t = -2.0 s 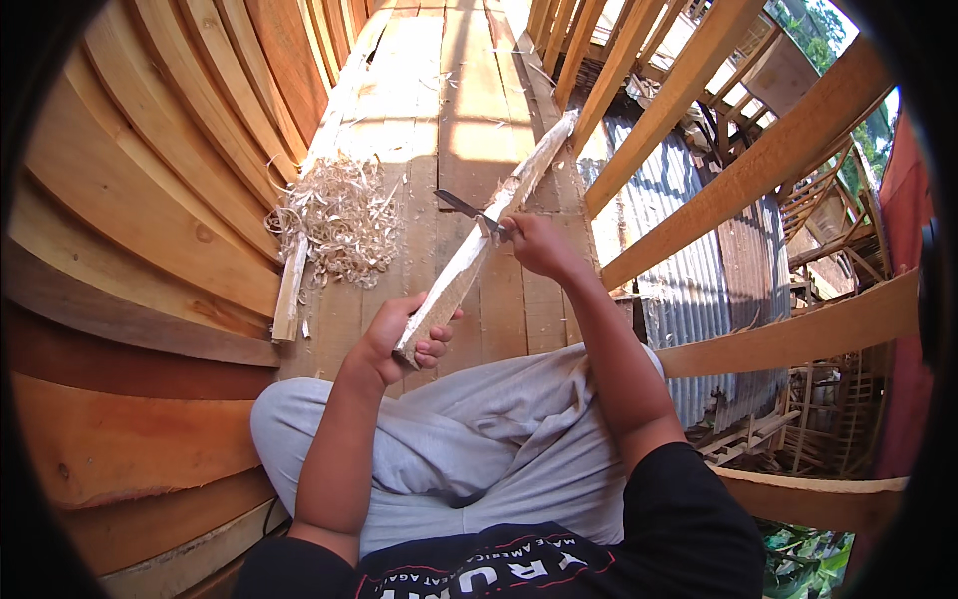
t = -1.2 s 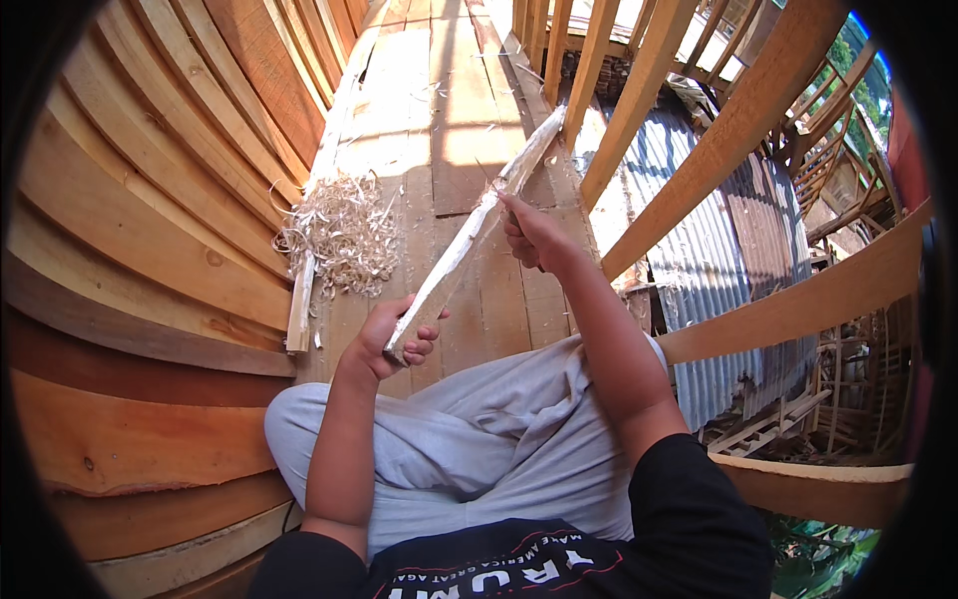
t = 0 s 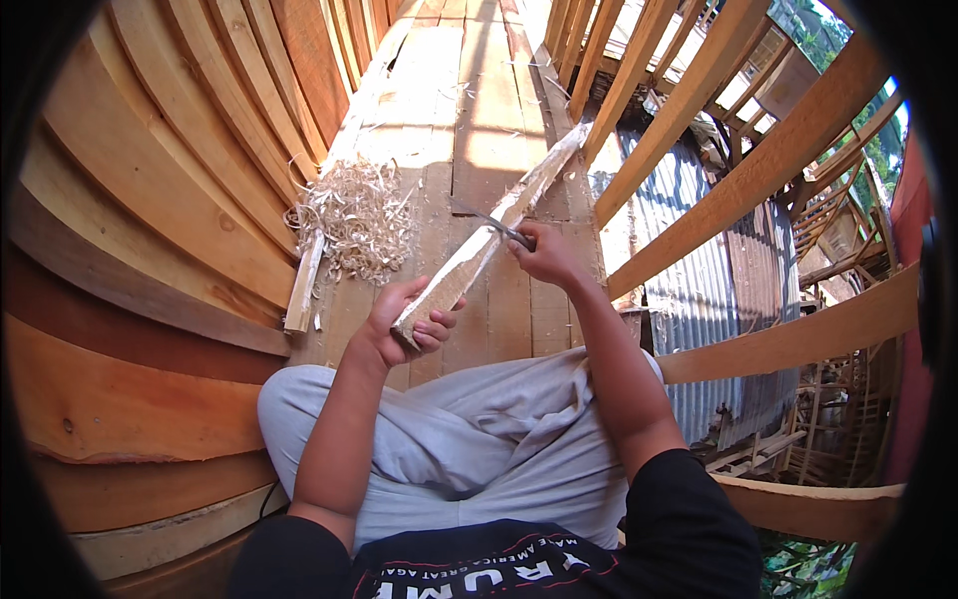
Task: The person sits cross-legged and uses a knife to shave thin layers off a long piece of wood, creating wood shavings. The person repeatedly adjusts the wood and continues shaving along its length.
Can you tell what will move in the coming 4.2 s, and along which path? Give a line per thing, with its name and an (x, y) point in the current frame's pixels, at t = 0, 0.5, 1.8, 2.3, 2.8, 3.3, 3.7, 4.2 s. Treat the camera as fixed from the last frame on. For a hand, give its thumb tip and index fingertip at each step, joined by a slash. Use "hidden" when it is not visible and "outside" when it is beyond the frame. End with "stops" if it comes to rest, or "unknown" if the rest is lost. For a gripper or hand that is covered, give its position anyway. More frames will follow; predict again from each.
steel knife with dark handle: (500, 228) (468, 246) (473, 246) (486, 229) (492, 226) (483, 232) (489, 220) (494, 215)
right hand: (511, 238)/(516, 250) (504, 235)/(516, 261) (505, 230)/(514, 255) (510, 222)/(518, 247) (513, 219)/(520, 243) (509, 219)/(518, 243) (520, 214)/(526, 240) (519, 211)/(525, 234)

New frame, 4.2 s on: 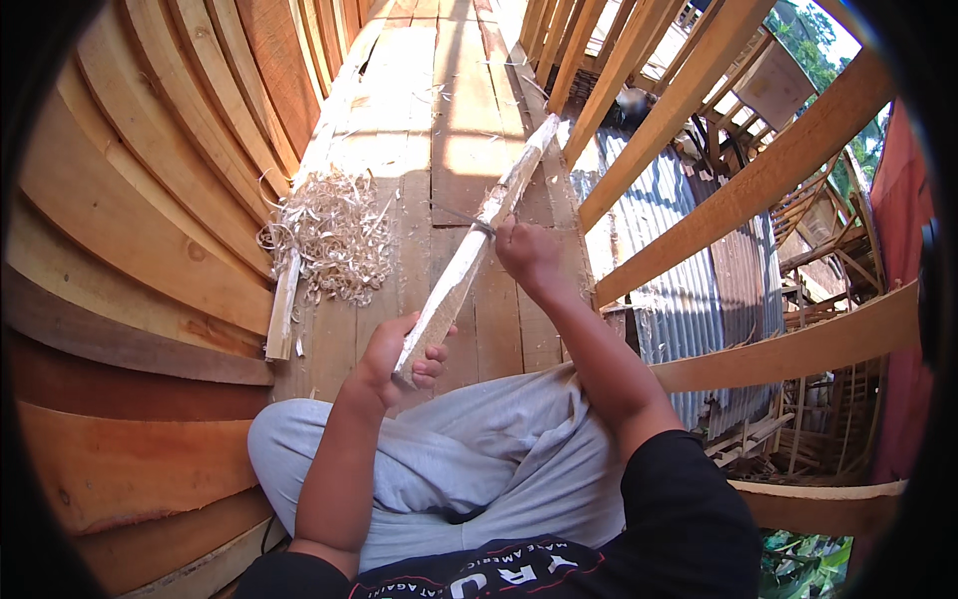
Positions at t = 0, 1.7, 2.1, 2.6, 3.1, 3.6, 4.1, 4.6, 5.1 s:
steel knife with dark handle: (481, 228) (477, 229) (460, 248) (454, 256) (458, 245) (464, 237) (470, 233) (477, 227) (480, 230)
left hand: (421, 317)/(452, 334) (411, 312)/(440, 333) (408, 314)/(443, 333) (406, 305)/(427, 326) (405, 299)/(417, 321) (407, 301)/(423, 322) (411, 303)/(427, 320) (418, 305)/(434, 322) (421, 310)/(440, 325)
right hand: (507, 223)/(513, 246) (499, 234)/(508, 261) (501, 225)/(508, 250) (492, 238)/(503, 263) (489, 244)/(501, 264) (493, 234)/(501, 260) (497, 229)/(506, 254) stops

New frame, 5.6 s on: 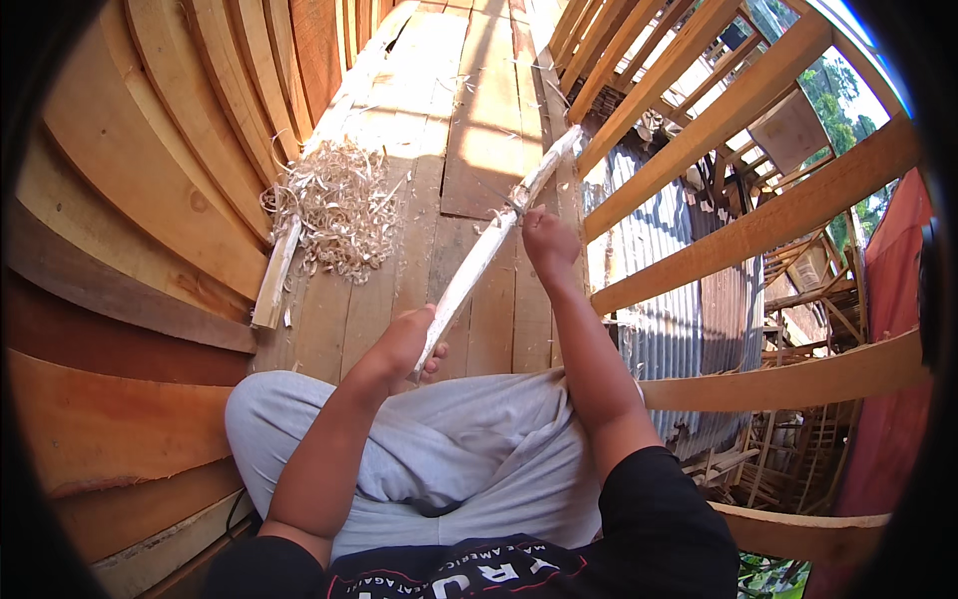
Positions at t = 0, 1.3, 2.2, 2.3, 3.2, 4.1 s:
steel knife with dark handle: (512, 207) (484, 218) (505, 223) (503, 221) (511, 228) (509, 232)
left hand: (431, 307)/(450, 328) (441, 325)/(430, 329) (455, 318)/(443, 328) stops
right hand: (538, 207)/(541, 232) (493, 229)/(498, 252) (511, 228)/(522, 262) (504, 230)/(517, 257) (515, 223)/(525, 255) (511, 222)/(519, 256)

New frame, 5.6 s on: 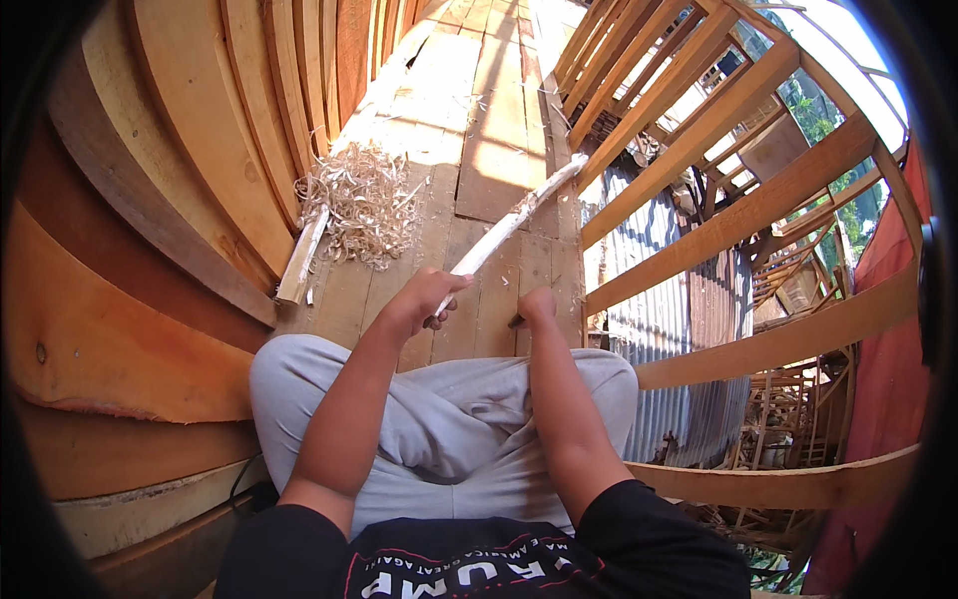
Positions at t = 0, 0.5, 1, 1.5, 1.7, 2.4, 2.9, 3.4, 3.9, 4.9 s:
long pale carved wood piece: (500, 231) (516, 231) (505, 234) (511, 232) (506, 233) (510, 234) (509, 234) (519, 232) (519, 235) (530, 238)
steel knife with dark handle: (524, 311) (558, 271) (523, 275) (535, 297) (500, 306) (487, 294) (495, 273) (496, 245) (481, 247) (470, 282)
left hand: (470, 277)/(460, 292) (478, 283)/(466, 298) (473, 284)/(459, 298) (476, 276)/(466, 291) (474, 275)/(468, 291) (476, 279)/(469, 293) (478, 291)/(469, 303) (491, 294)/(483, 308) (495, 297)/(487, 311) (502, 296)/(489, 308)
right hand: (520, 304)/(524, 309) (534, 276)/(546, 270) (524, 294)/(531, 283) (520, 316)/(525, 318) (487, 325)/(491, 324) (482, 303)/(487, 296) (488, 280)/(496, 264) (495, 260)/(493, 257) (478, 264)/(482, 246) (478, 289)/(450, 298)

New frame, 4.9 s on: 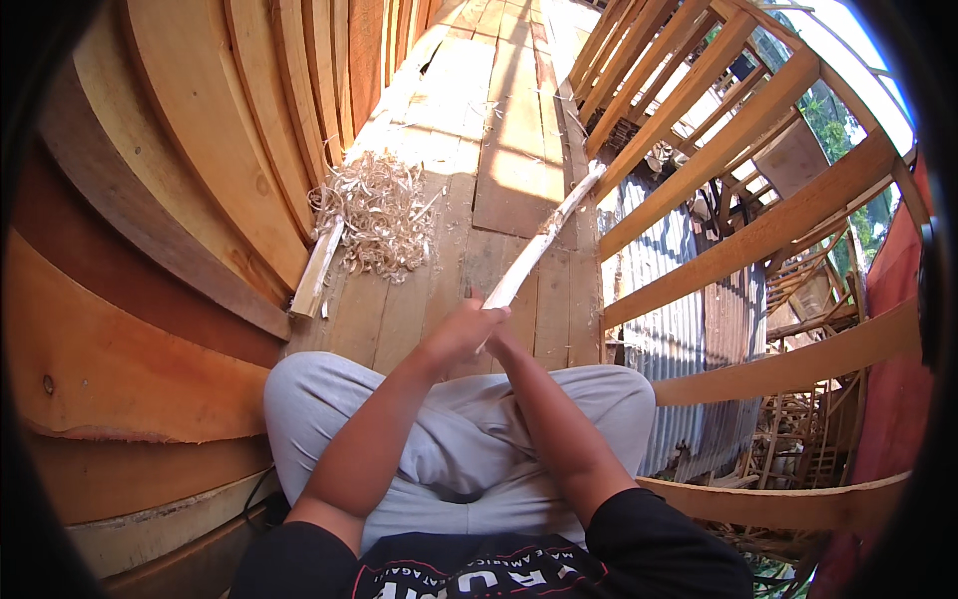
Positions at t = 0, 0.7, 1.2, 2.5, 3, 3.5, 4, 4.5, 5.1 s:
long pale carved wood piece: (533, 252) (520, 246) (526, 249) (542, 261) (544, 228) (547, 233) (524, 233) stops
steel knife with dark handle: (473, 297) (592, 288) (549, 252) (554, 228) (538, 211) (518, 234) (485, 261) (457, 259) (506, 229)
left hand: (507, 312)/(494, 323) (467, 288)/(482, 315) (477, 305)/(469, 335) (432, 347)/(431, 337) (381, 250)/(419, 218) (344, 233)/(392, 294) (339, 261)/(372, 322) (339, 272)/(373, 326) (325, 267)/(361, 318)
right hand: (481, 302)/(453, 312) (603, 294)/(607, 300) (550, 262)/(551, 260) (541, 238)/(543, 242) (538, 239)/(538, 237) (516, 264)/(520, 266) (522, 256)/(506, 291) (505, 261)/(493, 300) (534, 244)/(519, 279)

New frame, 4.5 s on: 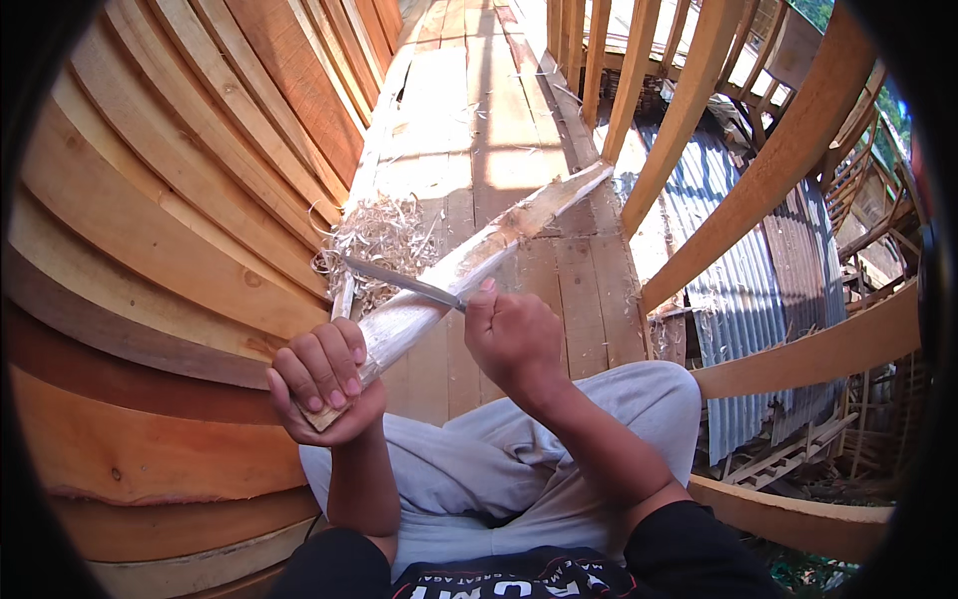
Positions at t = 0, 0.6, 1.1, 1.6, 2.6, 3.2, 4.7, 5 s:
long pale carved wood piece: (458, 271) (461, 262) (453, 268) (443, 267) (444, 264) (452, 259) (456, 255) (442, 260)
steel knife with dark handle: (437, 295) (488, 246) (464, 261) (488, 245) (466, 261) (486, 239) (497, 229) (494, 228)
left hand: (267, 368)/(313, 403) (261, 364)/(305, 396) (259, 358)/(300, 392) (259, 356)/(300, 388) (260, 354)/(299, 387) (262, 350)/(295, 385) (264, 342)/(291, 378) (259, 338)/(290, 372)
right hand: (485, 285)/(493, 325) (520, 255)/(521, 294) (509, 257)/(512, 291) (522, 252)/(523, 289) (507, 265)/(509, 301) (513, 258)/(511, 292) (514, 255)/(523, 264) (514, 252)/(526, 259)

